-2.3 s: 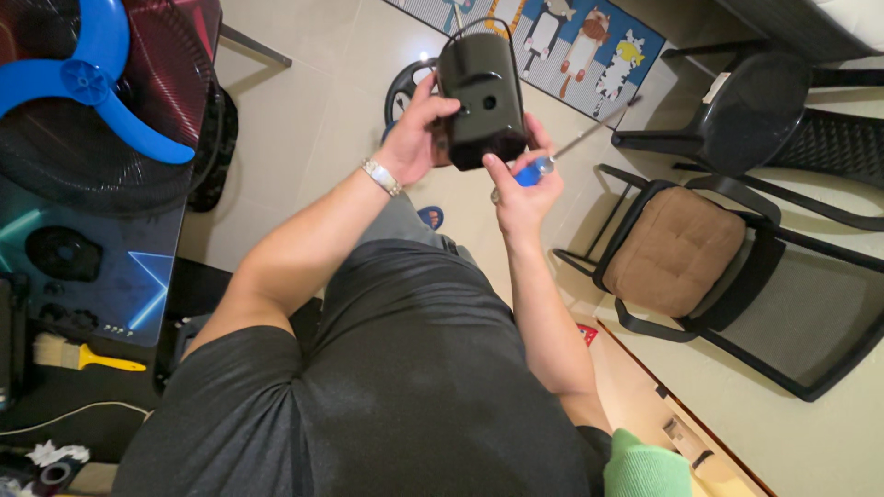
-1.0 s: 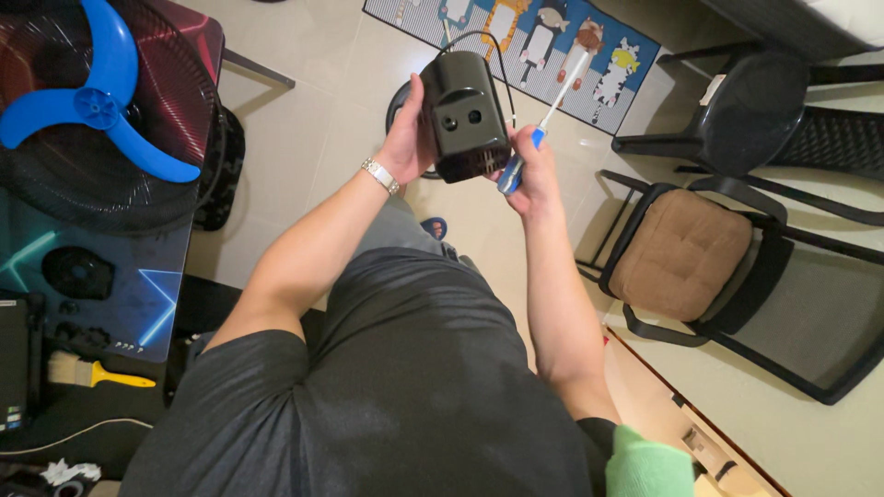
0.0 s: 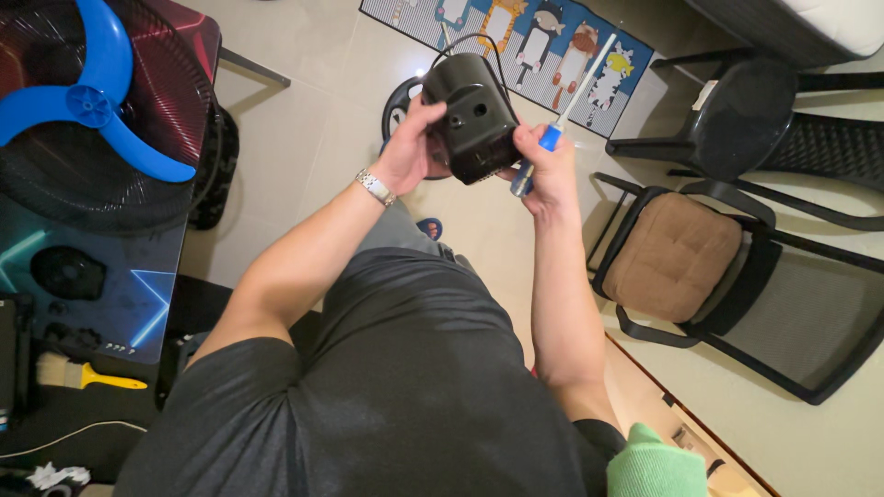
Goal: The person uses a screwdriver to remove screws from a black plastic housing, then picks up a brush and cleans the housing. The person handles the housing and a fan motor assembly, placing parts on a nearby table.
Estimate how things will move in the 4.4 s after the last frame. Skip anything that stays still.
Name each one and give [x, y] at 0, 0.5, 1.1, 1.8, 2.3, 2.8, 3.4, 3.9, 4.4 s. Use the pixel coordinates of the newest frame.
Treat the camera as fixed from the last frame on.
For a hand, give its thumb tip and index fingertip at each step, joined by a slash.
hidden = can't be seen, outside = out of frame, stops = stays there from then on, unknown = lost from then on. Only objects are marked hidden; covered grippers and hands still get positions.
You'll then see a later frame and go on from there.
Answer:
black plastic motor housing: [474, 117] [471, 121] [470, 122] [474, 126] [439, 130] stops
blue-handled screwdriver: [559, 124] [556, 128] [557, 128] [556, 163] [563, 182] [429, 164] [133, 234] [85, 266] [80, 245]
left hand: [438, 104]/[452, 88] [447, 118]/[452, 92] [450, 124]/[452, 92] [449, 141]/[434, 84] [369, 99]/[399, 59] [321, 147]/[288, 90] [233, 174]/[243, 164] [137, 245]/[125, 254] [139, 232]/[118, 239]
right hand: [516, 131]/[530, 145] [511, 132]/[525, 150] [510, 132]/[526, 153] [494, 175]/[525, 184] [516, 180]/[541, 196] [443, 162]/[442, 150] [273, 213]/[234, 179] [352, 179]/[354, 161] [406, 172]/[412, 153]

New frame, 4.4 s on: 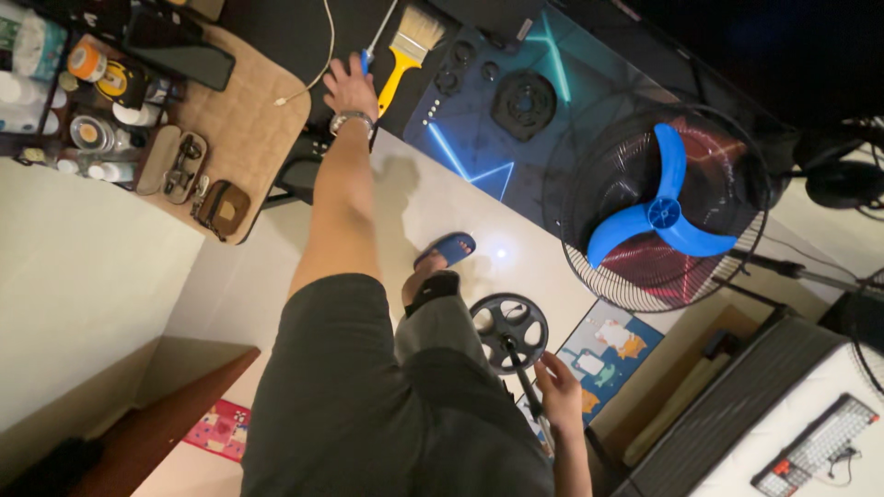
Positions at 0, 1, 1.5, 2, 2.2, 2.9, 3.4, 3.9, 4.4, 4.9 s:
black plastic motor housing: [680, 478] [680, 478] [680, 478] [711, 476] [716, 478] [739, 479] [734, 477] [760, 493] [753, 489] [773, 495]
blue-handled screwdriver: [370, 48] [266, 158] stops
left hand: [369, 79]/[355, 55] [583, 404]/[614, 379] [623, 413]/[632, 391] [638, 412]/[627, 384] [642, 409]/[630, 387] [652, 413]/[634, 400] [648, 406]/[622, 394] [637, 440]/[664, 424] [634, 417]/[657, 416] [639, 422]/[670, 399]
right hand: [539, 365]/[544, 355] [522, 401]/[525, 391] [618, 481]/[626, 481] [627, 444]/[627, 437] [635, 443]/[630, 437] [650, 447]/[645, 439] [654, 453]/[648, 438] [661, 449]/[651, 439] [665, 447]/[661, 445] [628, 448]/[705, 466]

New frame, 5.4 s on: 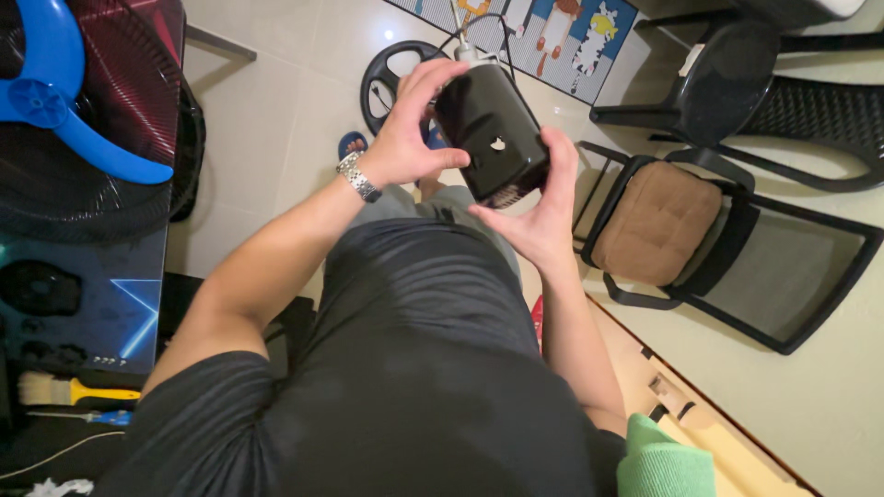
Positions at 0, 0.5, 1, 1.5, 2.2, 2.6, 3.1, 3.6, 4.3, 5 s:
black plastic motor housing: [492, 134] [553, 244] [662, 248] [722, 183] [437, 174] [359, 176] [420, 219] [381, 234] [364, 210] [195, 418]
left hand: [469, 162]/[461, 69] [475, 187]/[480, 185] [614, 201]/[607, 169] [729, 181]/[798, 159] [408, 175]/[446, 135] [339, 201]/[354, 168] [378, 263]/[382, 255] [431, 299]/[297, 289] [384, 329]/[283, 272] [230, 432]/[215, 399]
right hand: [472, 208]/[549, 128] [534, 316]/[618, 240] [713, 335]/[754, 195] [732, 132]/[682, 98] [713, 96]/[655, 63] [619, 116]/[598, 168] [490, 147]/[430, 163] [431, 155]/[378, 168] [409, 213]/[353, 183] [302, 174]/[299, 174]

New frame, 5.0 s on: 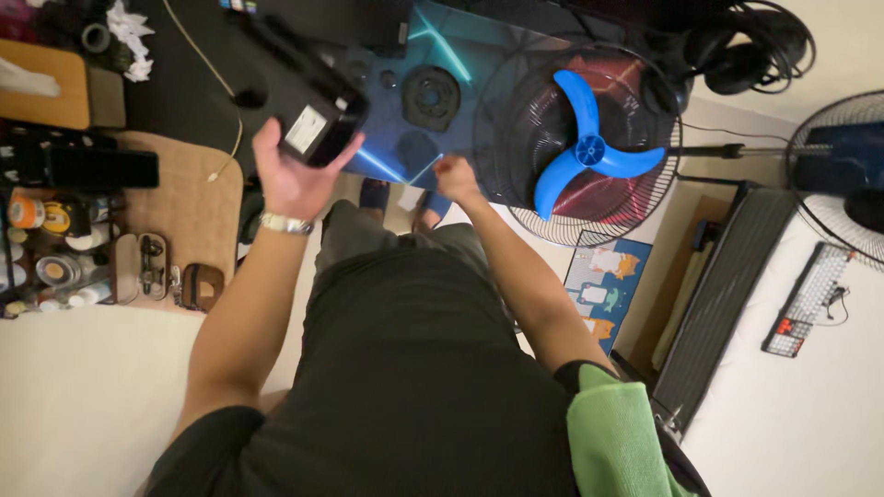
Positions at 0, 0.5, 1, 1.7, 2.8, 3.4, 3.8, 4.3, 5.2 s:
black plastic motor housing: [297, 90] [347, 172] [348, 194] [353, 190] [339, 191] [481, 184] [594, 365] [518, 489] [472, 496]
yellow-handled paintbrush: [364, 105] [364, 105] [364, 105] [364, 105] [425, 73] [746, 197] outside outside outside
left hand: [273, 124]/[302, 109] [330, 189]/[345, 169] [336, 213]/[350, 194] [340, 207]/[358, 197] [327, 213]/[341, 197] [436, 222]/[462, 142] [586, 339]/[615, 322] [557, 477]/[555, 477] outside
right hand: [440, 169]/[438, 167] [453, 132]/[456, 129] [470, 138]/[476, 127] [465, 133]/[473, 128] [402, 119]/[420, 125] [599, 245]/[611, 233] outside outside outside

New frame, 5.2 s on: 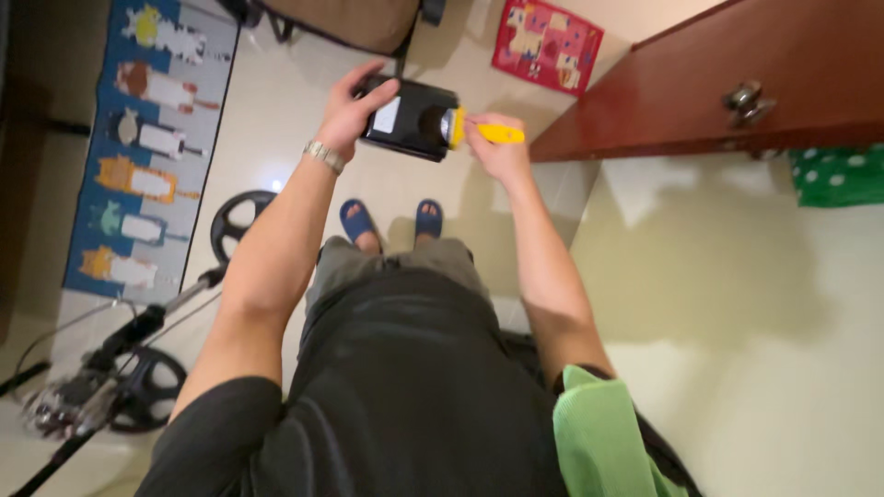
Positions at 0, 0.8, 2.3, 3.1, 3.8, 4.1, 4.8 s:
black plastic motor housing: [409, 119] [431, 134] [450, 123] [471, 89] [490, 88] [491, 88] [494, 95]
yellow-handled paintbrush: [461, 128] [447, 135] [479, 132] [490, 120] [516, 93] stops
left hand: [389, 90]/[384, 70] [403, 87]/[419, 75] [450, 87]/[432, 71] [461, 75]/[466, 19] [477, 30]/[486, 43] [481, 32]/[490, 56] [486, 36]/[492, 58]
right hand: [466, 126]/[463, 124] [460, 135]/[451, 125] [478, 124]/[478, 119] [508, 108]/[507, 109] [517, 99]/[518, 89] [515, 98]/[513, 91] [534, 100]/[524, 94]

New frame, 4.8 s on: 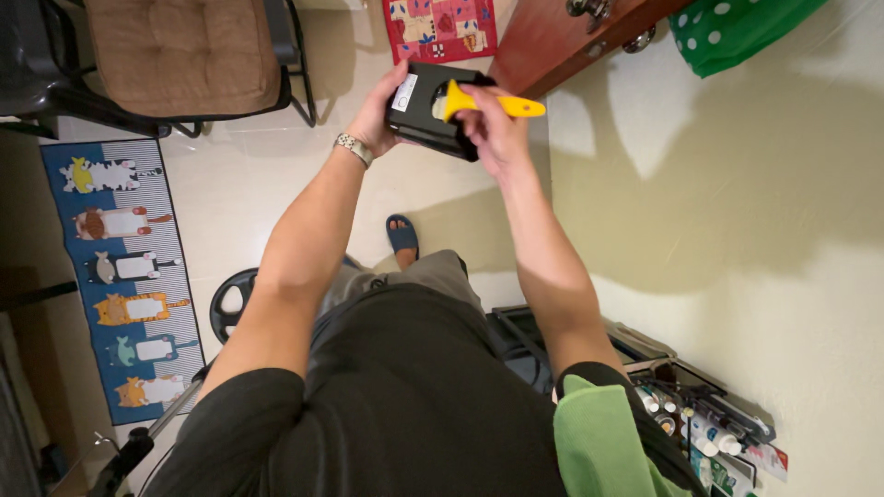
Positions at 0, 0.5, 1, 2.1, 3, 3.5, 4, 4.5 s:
black plastic motor housing: [439, 109] [432, 114] [427, 114] [428, 93] [397, 86] [348, 122] [366, 154] [403, 129]
yellow-handled paintbrush: [463, 98] [447, 109] [461, 110] [459, 111] [535, 133] [531, 143] [565, 132] [423, 134]
left hand: [399, 64]/[425, 74] [388, 69]/[417, 79] [381, 75]/[419, 94] [390, 66]/[399, 26] [383, 146]/[395, 129] [303, 133]/[348, 78] [291, 120]/[367, 80] [348, 113]/[377, 101]
right hand: [478, 95]/[468, 93] [453, 102]/[447, 100] [471, 107]/[463, 101] [477, 108]/[473, 103] [546, 139]/[544, 130] [543, 145]/[541, 138] [601, 141]/[583, 128] [439, 134]/[426, 135]

